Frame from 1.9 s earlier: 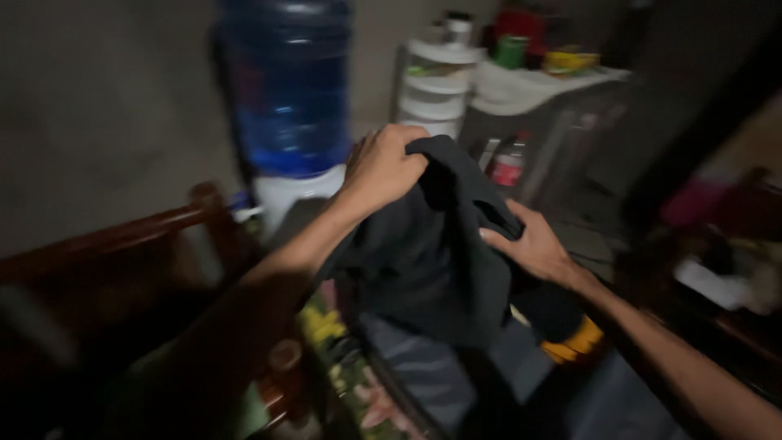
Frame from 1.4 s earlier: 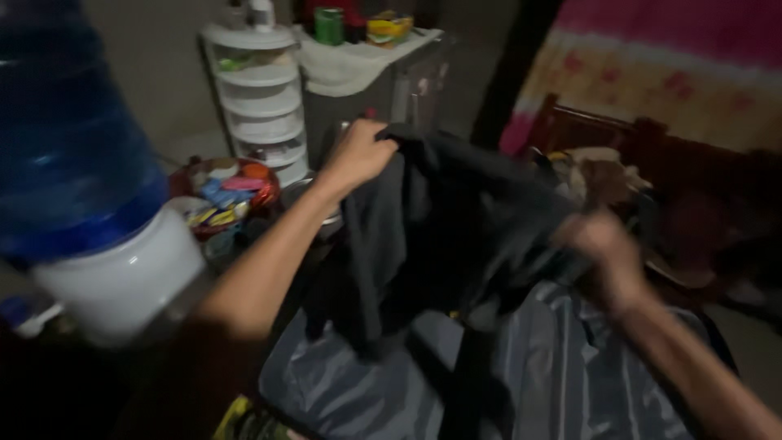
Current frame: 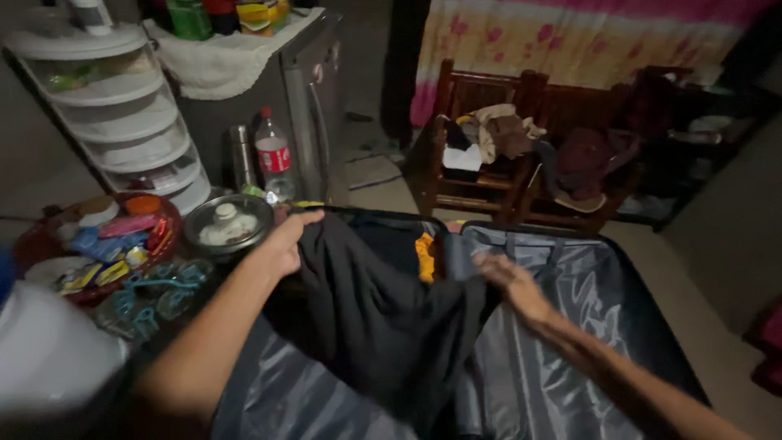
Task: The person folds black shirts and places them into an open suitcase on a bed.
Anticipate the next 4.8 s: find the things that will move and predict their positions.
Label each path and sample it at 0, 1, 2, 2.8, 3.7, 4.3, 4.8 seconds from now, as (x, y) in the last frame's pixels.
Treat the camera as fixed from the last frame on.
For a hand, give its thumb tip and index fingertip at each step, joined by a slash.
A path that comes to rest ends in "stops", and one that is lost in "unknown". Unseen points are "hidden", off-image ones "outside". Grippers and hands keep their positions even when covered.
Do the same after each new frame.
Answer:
black garment: (389, 312) (388, 257) (401, 249) (417, 253) (441, 256) (448, 221) (462, 275)
left hand: (318, 215)/(311, 206) (316, 188)/(315, 194) (306, 199)/(302, 167) (300, 181)/(299, 183) (423, 228)/(431, 193) (402, 200)/(398, 179) (423, 273)/(419, 253)
right hand: (482, 273)/(472, 268) (541, 208)/(531, 200) (549, 208)/(547, 177) (576, 195)/(562, 191) (465, 200)/(458, 196) (532, 171)/(523, 163) (530, 243)/(522, 234)

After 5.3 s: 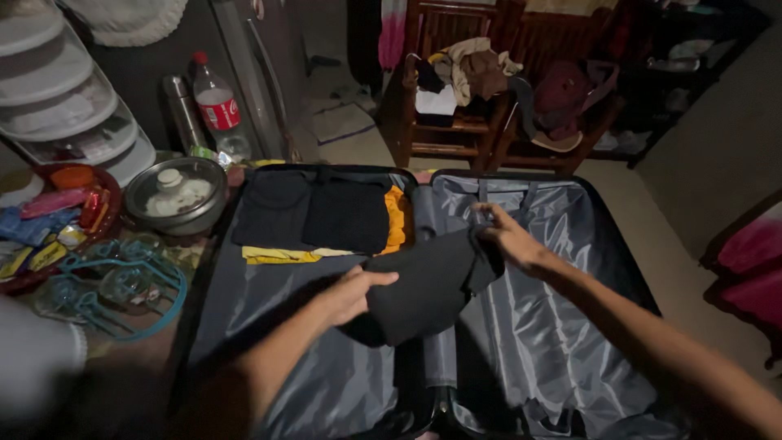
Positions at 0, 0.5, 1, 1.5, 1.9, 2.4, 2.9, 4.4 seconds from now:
black garment: (428, 285) (419, 301) (426, 292) (410, 280) (344, 254) (292, 222) (299, 182) (264, 177)
left hand: (397, 279)/(397, 269) (385, 292)/(371, 303) (386, 297)/(392, 332) (373, 284)/(383, 289) (346, 224)/(335, 210) (330, 189)/(330, 192) (332, 184)/(345, 193) (281, 182)/(265, 165)
right hand: (485, 231)/(474, 211) (450, 270)/(460, 243) (453, 274)/(450, 270) (448, 257)/(447, 249) (381, 242)/(393, 201) (345, 206)/(345, 216) (357, 177)/(353, 192) (308, 181)/(320, 185)

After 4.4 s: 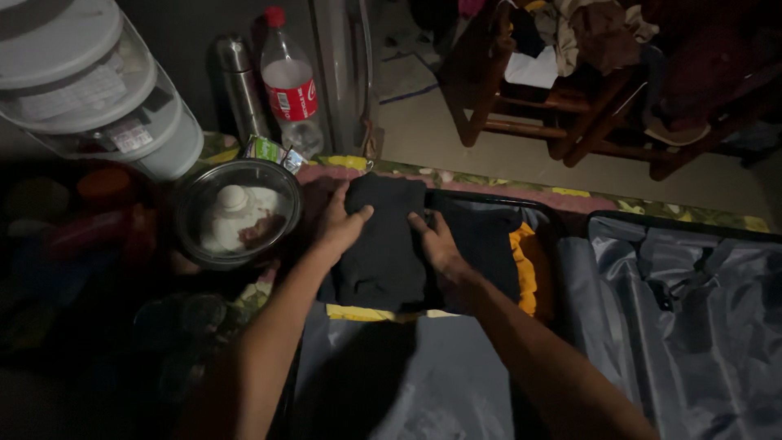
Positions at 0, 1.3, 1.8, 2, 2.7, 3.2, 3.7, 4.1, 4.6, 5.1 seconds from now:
left hand: (372, 207)/(349, 178) (383, 240)/(378, 207) (357, 281)/(345, 251) (337, 320)/(325, 296) outside outside outside outside unknown
right hand: (411, 214)/(417, 211) (390, 246)/(391, 215) (384, 267)/(382, 224) (385, 289)/(377, 244) outside outside outside outside unknown

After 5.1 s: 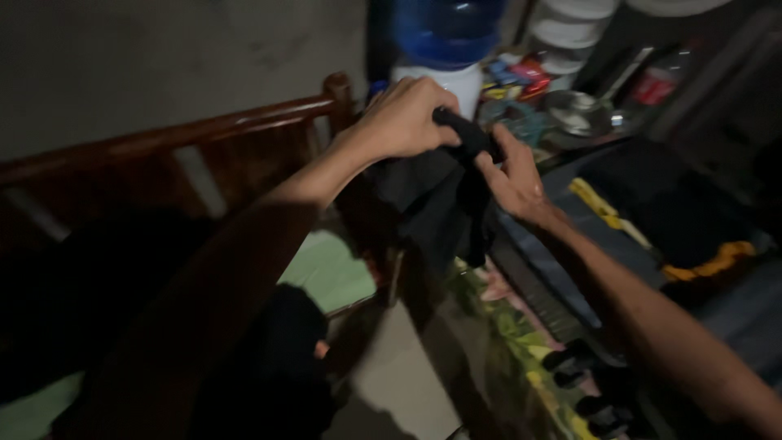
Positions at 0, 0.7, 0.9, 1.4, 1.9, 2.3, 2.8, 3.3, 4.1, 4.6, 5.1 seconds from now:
black shorts: (446, 196) (765, 192) outside outside outside outside (712, 314) outside (765, 286) outside outside
left hand: (452, 144)/(452, 122) outside outside outside (780, 82)/outside outside (696, 180)/(691, 193) (771, 316)/(738, 287) outside outside outside
right hand: (482, 155)/(484, 139) outside outside outside outside outside outside outside outside outside outside

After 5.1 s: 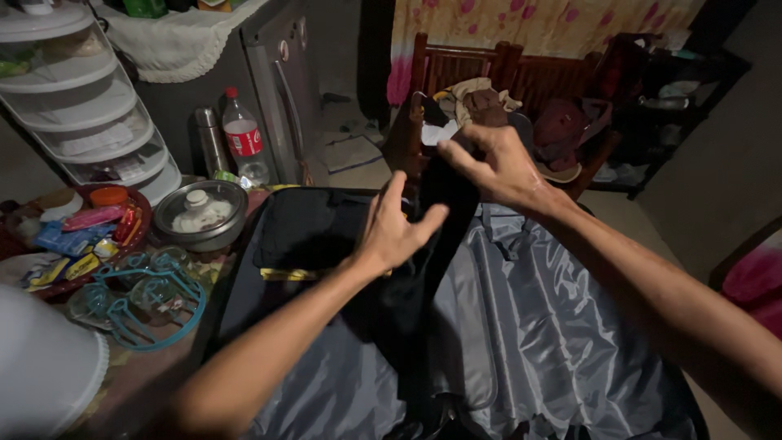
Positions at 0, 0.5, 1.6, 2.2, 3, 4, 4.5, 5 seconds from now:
black shorts: (422, 251) (417, 228) (390, 225) (385, 217) (378, 91) (371, 285) (364, 347) (361, 359)
left hand: (436, 207)/(419, 180) (361, 196)/(359, 196) (374, 146)/(375, 133) (368, 165)/(371, 145) (343, 25)/outside (349, 348)/(354, 328) (348, 383)/(339, 361) (339, 385)/(338, 365)
right hand: (447, 152)/(450, 155) (528, 95)/(527, 108) (436, 122)/(425, 92) (429, 144)/(441, 93) (467, 44)/outside (427, 339)/(423, 312) (411, 378)/(402, 359) (387, 377)/(388, 341)

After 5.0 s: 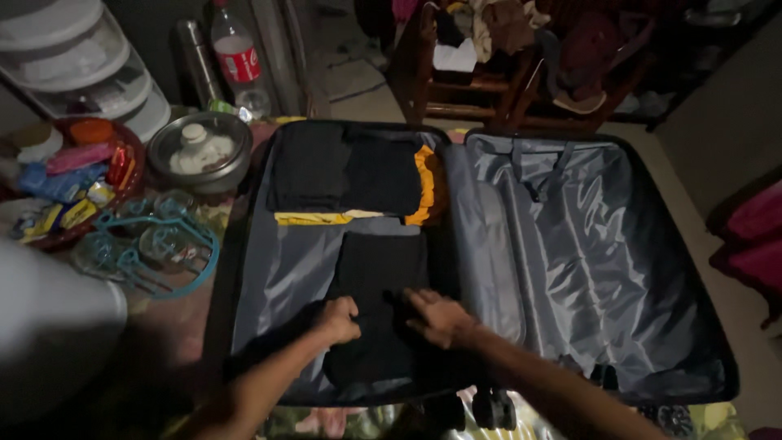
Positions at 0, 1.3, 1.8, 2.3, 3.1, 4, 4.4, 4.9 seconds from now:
black shorts: (379, 306) (385, 296) (383, 301) (385, 303) (412, 248) (431, 180) (419, 184) (412, 187)
left hand: (357, 330)/(353, 310) (370, 345)/(369, 335) (355, 296)/(349, 284) (373, 303)/(359, 293) (406, 195)/(409, 207) (419, 160)/(401, 149) (407, 175)/(392, 160) (414, 172)/(404, 154)
right hand: (409, 324)/(408, 288) (422, 337)/(421, 325) (426, 282)/(441, 257) (411, 312)/(409, 276) (437, 220)/(436, 208) (462, 158)/(469, 150) (448, 157)/(452, 132) (418, 182)/(421, 164)

